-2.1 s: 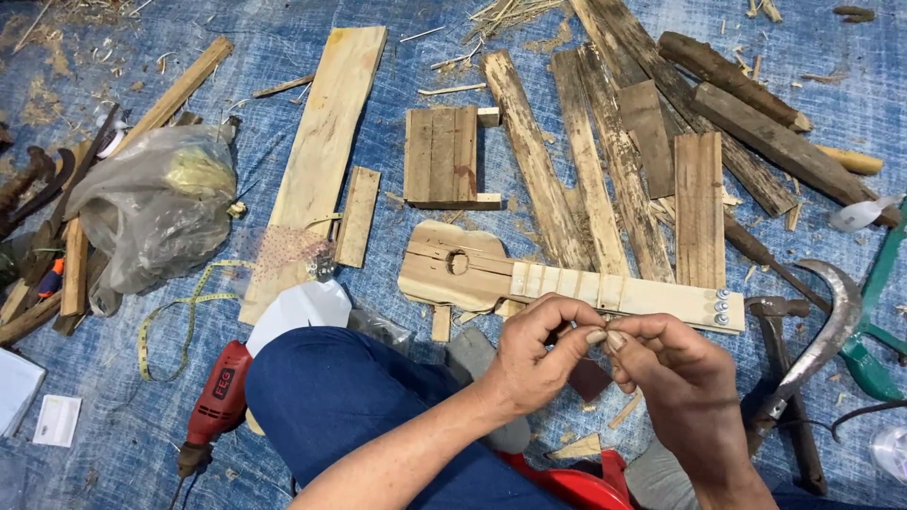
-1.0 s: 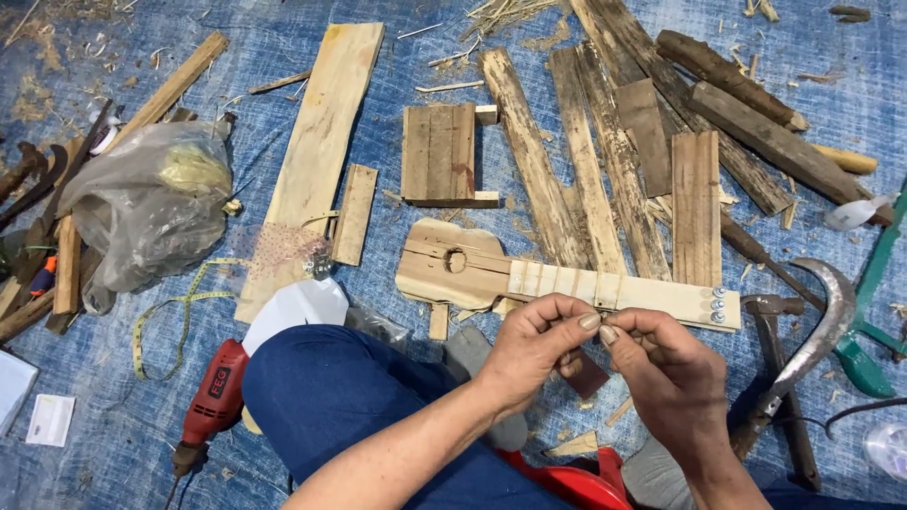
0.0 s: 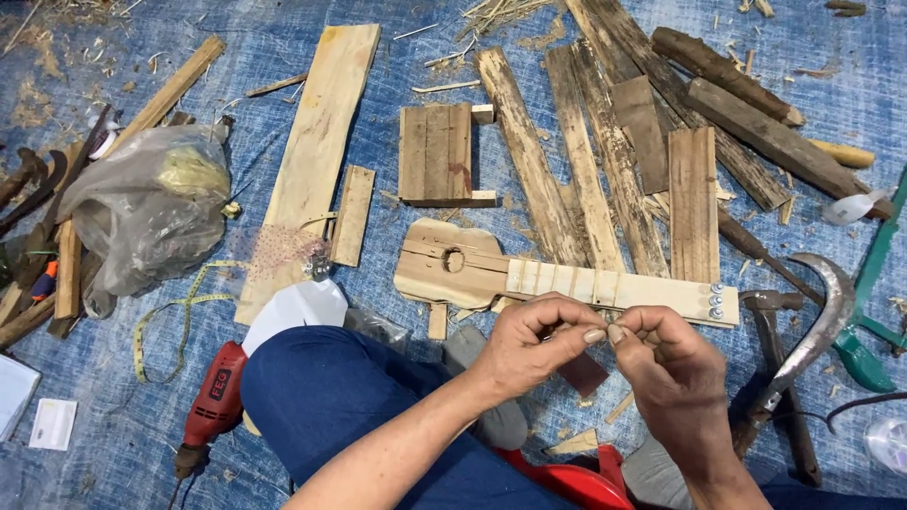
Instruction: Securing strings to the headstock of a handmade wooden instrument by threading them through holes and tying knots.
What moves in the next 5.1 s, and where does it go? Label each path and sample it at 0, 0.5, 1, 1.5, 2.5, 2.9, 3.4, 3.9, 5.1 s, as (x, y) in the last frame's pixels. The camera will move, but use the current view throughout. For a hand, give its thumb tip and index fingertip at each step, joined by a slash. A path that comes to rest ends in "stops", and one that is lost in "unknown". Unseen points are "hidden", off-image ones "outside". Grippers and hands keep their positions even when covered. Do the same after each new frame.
thin string: (608, 323) (606, 323) (595, 320) (588, 327) (602, 319) (601, 331) (603, 335) (673, 185) (681, 179)
left hand: (591, 339)/(599, 328) (590, 336)/(595, 328) (581, 326)/(587, 335) (580, 331)/(582, 340) (592, 343)/(593, 314) (586, 338)/(595, 319) (590, 342)/(600, 323) (657, 188)/(666, 174) (665, 188)/(670, 172)
right hand: (619, 341)/(612, 338) (613, 343)/(611, 337) (603, 345)/(596, 333) (600, 352)/(591, 337) (618, 340)/(607, 326) (615, 343)/(604, 342) (616, 345)/(609, 350) (686, 205)/(669, 203) (699, 209)/(695, 181)

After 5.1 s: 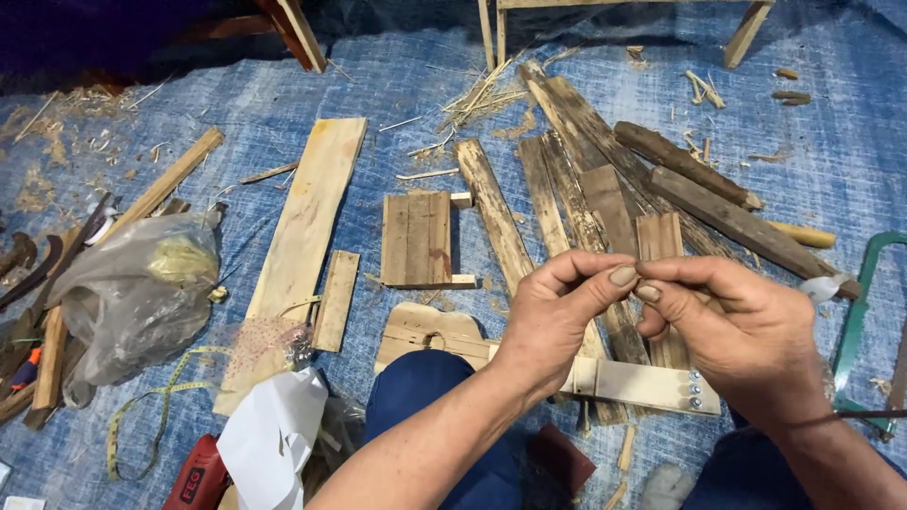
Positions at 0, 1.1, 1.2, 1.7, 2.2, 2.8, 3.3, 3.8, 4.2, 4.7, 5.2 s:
thin string: (636, 273) (647, 316) (646, 317) (641, 301) (634, 306) (636, 309) (659, 305) (663, 303) (665, 302) (665, 300) (666, 309)
left hand: (622, 283)/(626, 268) (629, 315)/(657, 306) (630, 318)/(659, 308) (618, 306)/(622, 302) (620, 314)/(622, 308) (622, 319)/(621, 318) (633, 314)/(645, 312) (638, 320)/(648, 297) (643, 317)/(652, 303) (648, 316)/(650, 304) (668, 343)/(651, 314)
right hand: (655, 300)/(649, 274) (648, 341)/(622, 335) (645, 345)/(622, 344) (657, 330)/(649, 316) (655, 332)/(655, 304) (656, 338)/(652, 313) (690, 311)/(671, 310) (693, 310)/(676, 307) (686, 315)/(670, 310) (686, 306)/(672, 294) (691, 302)/(677, 283)

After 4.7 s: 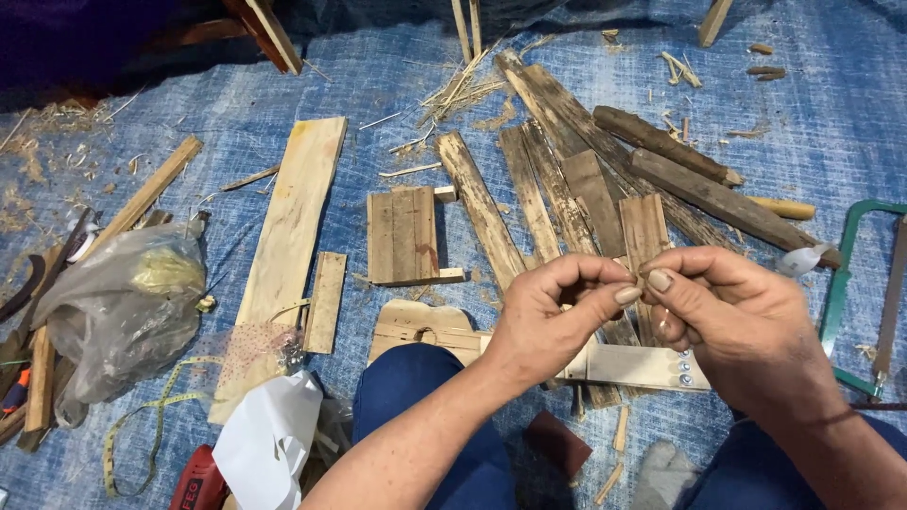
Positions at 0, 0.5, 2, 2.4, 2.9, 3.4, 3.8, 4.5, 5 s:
left hand: (625, 298)/(628, 286) (648, 323)/(630, 296) (617, 279)/(622, 253) (613, 276)/(627, 269) (615, 276)/(628, 260) (619, 291)/(614, 247) (618, 294)/(617, 249) (626, 302)/(633, 273) (626, 307)/(636, 291)
right hand: (663, 286)/(649, 275) (669, 282)/(655, 264) (666, 271)/(653, 261) (669, 268)/(656, 257) (656, 278)/(646, 260) (662, 284)/(650, 266) (662, 291)/(647, 270) (663, 298)/(669, 273) (658, 303)/(661, 285)

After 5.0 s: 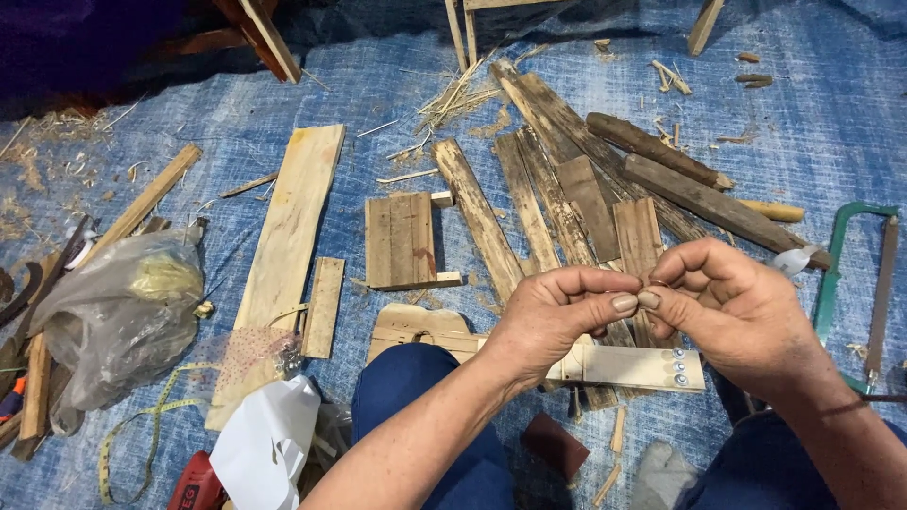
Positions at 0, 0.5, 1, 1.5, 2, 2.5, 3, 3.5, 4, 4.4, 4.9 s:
thin string: (642, 290) (642, 279) (640, 281) (616, 301) (622, 306) (614, 309) (628, 306) (640, 300) (638, 311) (633, 316) (634, 319)
left hand: (622, 307)/(632, 291) (618, 294)/(623, 280) (609, 302)/(622, 284) (614, 325)/(622, 320) (613, 325)/(627, 308) (607, 328)/(621, 316) (612, 320)/(625, 301) (620, 311)/(629, 300) (618, 321)/(631, 311) (619, 329)/(634, 319) (615, 330)/(629, 322)
right hand: (654, 304)/(656, 286) (674, 285)/(651, 266) (660, 286)/(641, 271) (662, 322)/(609, 299) (655, 321)/(624, 310) (642, 340)/(610, 317) (644, 314)/(629, 313) (661, 308)/(644, 286) (651, 314)/(639, 299) (651, 324)/(639, 301) (649, 325)/(638, 307)

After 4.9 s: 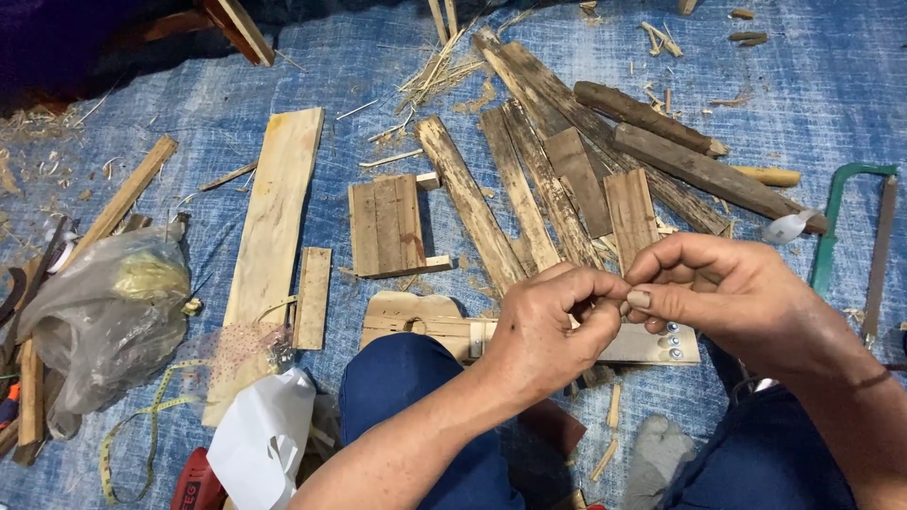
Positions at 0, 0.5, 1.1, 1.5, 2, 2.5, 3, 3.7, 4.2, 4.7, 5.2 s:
right hand: (643, 301)/(631, 283) (644, 317)/(633, 291) (650, 322)/(635, 296) (652, 324)/(636, 300) (646, 320)/(634, 297) (644, 316)/(627, 296) (647, 323)/(630, 299) (643, 316)/(620, 296) (641, 324)/(626, 301) (651, 325)/(632, 301) (651, 321)/(638, 299)

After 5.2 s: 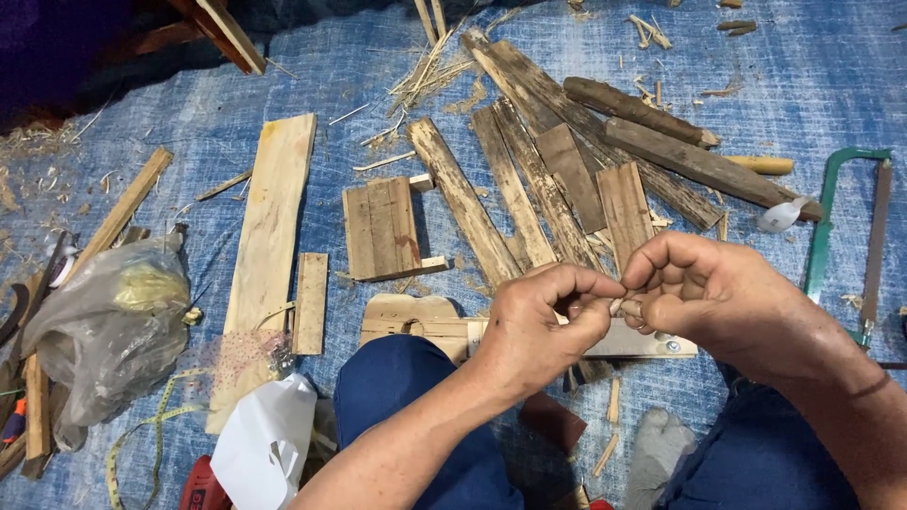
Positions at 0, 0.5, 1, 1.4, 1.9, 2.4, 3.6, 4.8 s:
left hand: (596, 309)/(613, 297) (595, 311)/(612, 297) (598, 310)/(615, 295) (599, 307)/(613, 291) (607, 304)/(617, 285) (588, 280)/(606, 268) (610, 303)/(621, 301) (602, 300)/(607, 304)
right hand: (646, 314)/(633, 292) (645, 315)/(636, 288) (653, 314)/(638, 288) (650, 312)/(637, 284) (654, 310)/(642, 280) (655, 308)/(653, 283) (659, 309)/(653, 291) (655, 292)/(665, 277)

